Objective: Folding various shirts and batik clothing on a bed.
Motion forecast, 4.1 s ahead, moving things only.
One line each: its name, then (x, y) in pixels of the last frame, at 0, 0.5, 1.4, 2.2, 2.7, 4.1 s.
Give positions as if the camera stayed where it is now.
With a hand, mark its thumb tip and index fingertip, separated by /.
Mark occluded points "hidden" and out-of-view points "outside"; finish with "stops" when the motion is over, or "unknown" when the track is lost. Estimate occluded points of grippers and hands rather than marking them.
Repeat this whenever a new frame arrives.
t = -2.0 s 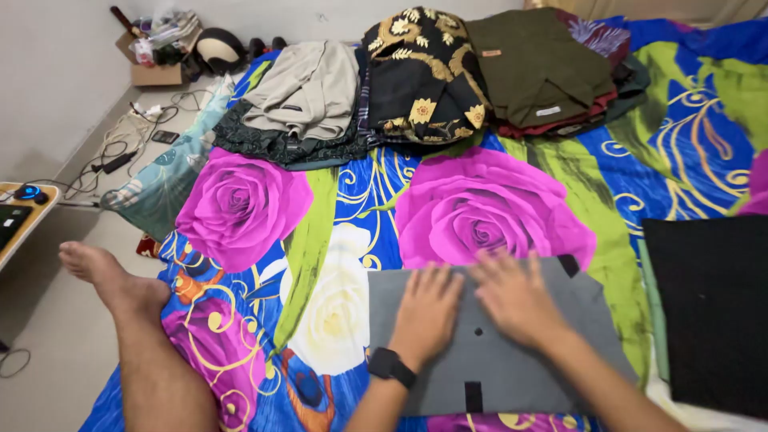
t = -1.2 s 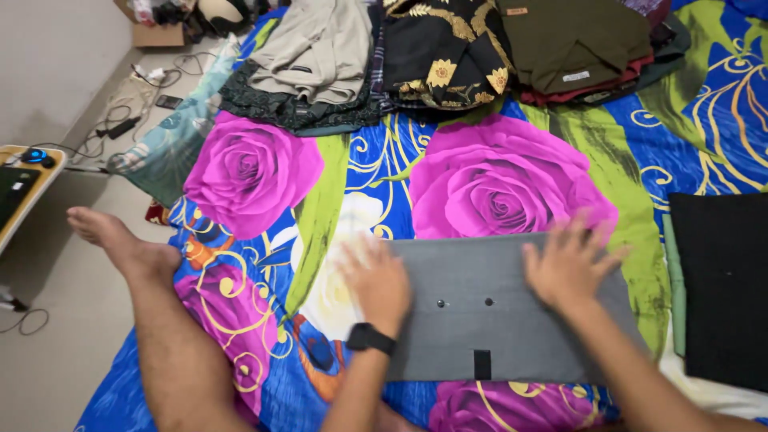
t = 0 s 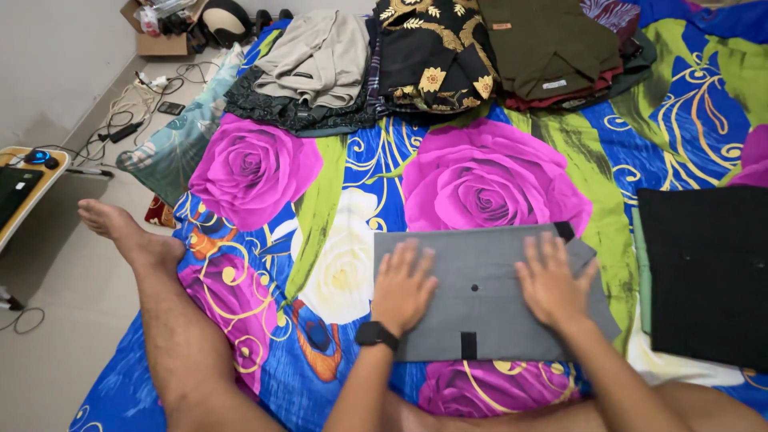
folded gray button shirt: (486, 292) (486, 292) (486, 292) (486, 292) (472, 292) outside
left hand: (434, 283)/(428, 252) (429, 344)/(421, 296) (431, 315)/(434, 325) (438, 291)/(435, 261) (405, 282)/(374, 253) (654, 259)/(623, 233)
right hand: (513, 273)/(520, 244) (522, 344)/(515, 300) (497, 320)/(495, 333) (450, 301)/(451, 262) (533, 257)/(571, 231) (703, 260)/(723, 218)

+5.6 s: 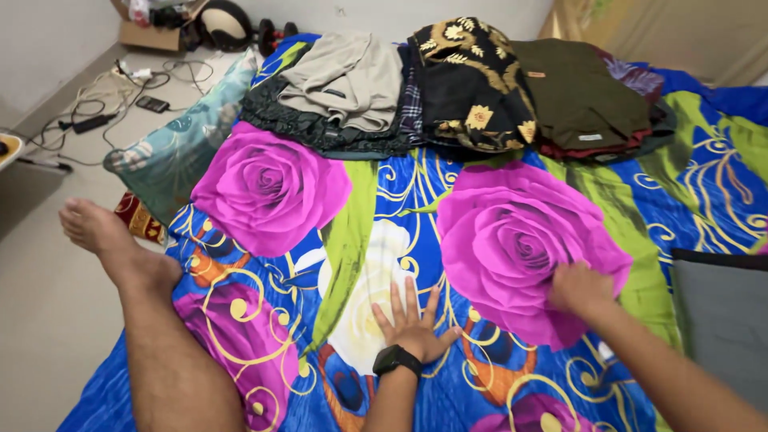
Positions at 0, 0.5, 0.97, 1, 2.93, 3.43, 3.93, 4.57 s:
black and gold batik shirt: (472, 84) (472, 84) (472, 84) (472, 84) (592, 414) outside outside outside
left hand: (464, 319)/(435, 266) (459, 337)/(425, 289) (458, 335)/(425, 287) (458, 334)/(425, 287) (84, 215)/(49, 233) (108, 230)/(62, 249) (201, 361)/(201, 336) outside
right hand: (558, 283)/(564, 274) (505, 244)/(521, 239) (506, 246)/(521, 243) (506, 246)/(520, 243) outside outside outside outside

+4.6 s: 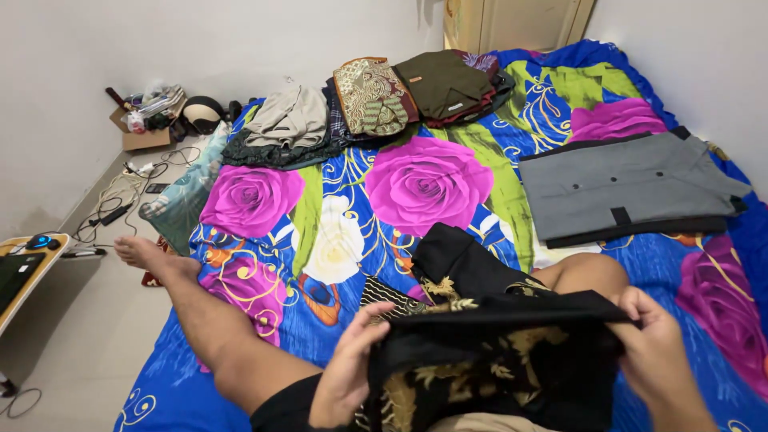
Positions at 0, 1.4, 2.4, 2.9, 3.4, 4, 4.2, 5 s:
black and gold batik shirt: (492, 342) (528, 327) (467, 351) (466, 324) (423, 209) (424, 228) (415, 226) (417, 268)
left hand: (388, 331)/(395, 313) (137, 226)/(121, 237) (160, 398)/(136, 398) (131, 210)/(109, 234) (256, 163)/(233, 139) (335, 312)/(319, 313) (309, 307)/(310, 307) (184, 300)/(165, 306)
right hand: (602, 319)/(631, 328) (601, 67)/(604, 55) unknown

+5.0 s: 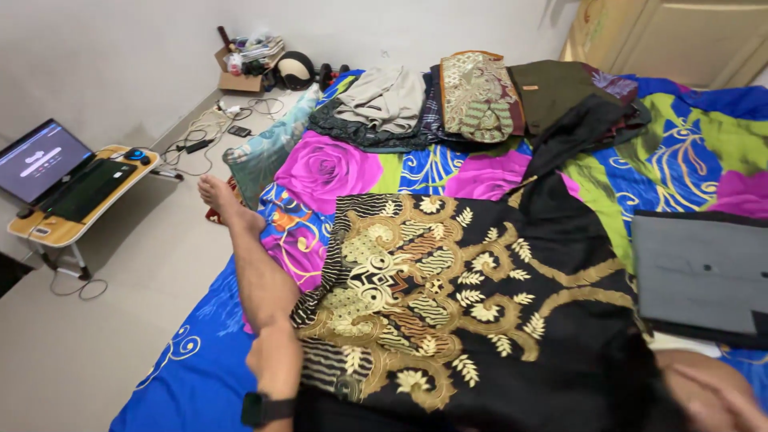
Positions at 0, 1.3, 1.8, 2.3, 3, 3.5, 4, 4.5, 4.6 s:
black and gold batik shirt: (480, 294) (480, 299) (478, 307) (480, 312) (468, 300) (477, 280) (472, 272) (472, 279) (473, 281)
left hand: (261, 262)/(243, 263) (296, 340)/(300, 314) (298, 337)/(301, 317) (271, 357)/(276, 323) (338, 254)/(319, 251) (342, 228)/(329, 233) (349, 220)/(344, 220) (342, 215)/(334, 211) (338, 213)/(330, 211)

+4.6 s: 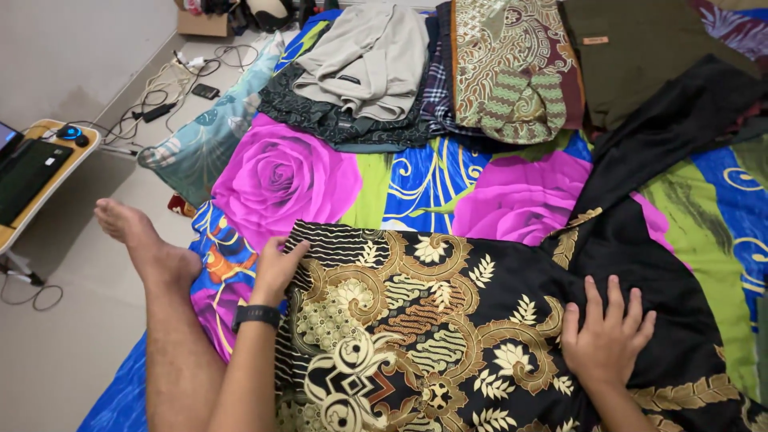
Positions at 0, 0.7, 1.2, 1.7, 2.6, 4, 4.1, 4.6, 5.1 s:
black and gold batik shirt: (492, 342) (490, 348) (492, 343) (492, 346) (493, 359) (493, 350) (497, 352) (488, 356) (495, 359)
left hand: (306, 243)/(296, 237) (304, 295)/(306, 292) (301, 290)/(293, 278) (301, 285)/(286, 277) (319, 240)/(300, 234) (313, 228)/(320, 235) (319, 231)/(324, 234) (305, 222)/(301, 224) (309, 231)/(294, 236)
right hand: (572, 307)/(590, 283) (579, 307)/(596, 284) (588, 305)/(604, 288) (585, 305)/(602, 286) (576, 308)/(594, 284) (516, 265)/(541, 234) (464, 263)/(484, 230) (417, 257)/(429, 228) (437, 278)/(435, 245)

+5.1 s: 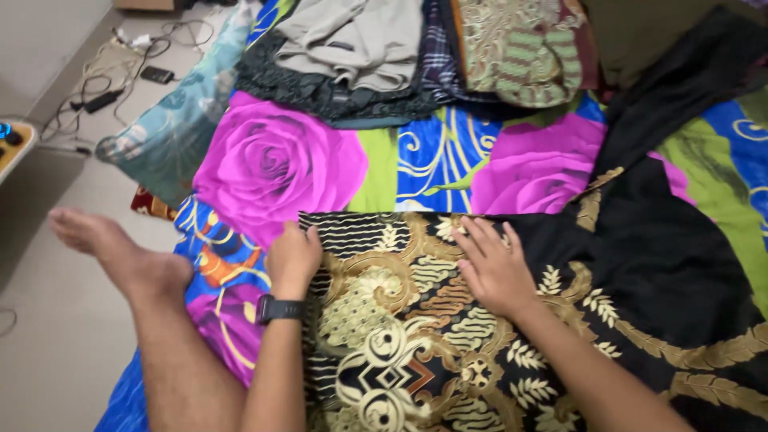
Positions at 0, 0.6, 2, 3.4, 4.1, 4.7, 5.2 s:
left hand: (314, 225)/(297, 232) (455, 273)/(458, 236) (441, 323)/(439, 286) (400, 249)/(383, 215) (394, 250)/(381, 215) (390, 248)/(375, 214) (502, 294)/(491, 267)
right hand: (461, 261)/(456, 227) (462, 268)/(459, 235) (463, 268)/(457, 235) (459, 266)/(454, 231) (494, 302)/(503, 288) (493, 337)/(485, 292) (536, 317)/(545, 275)

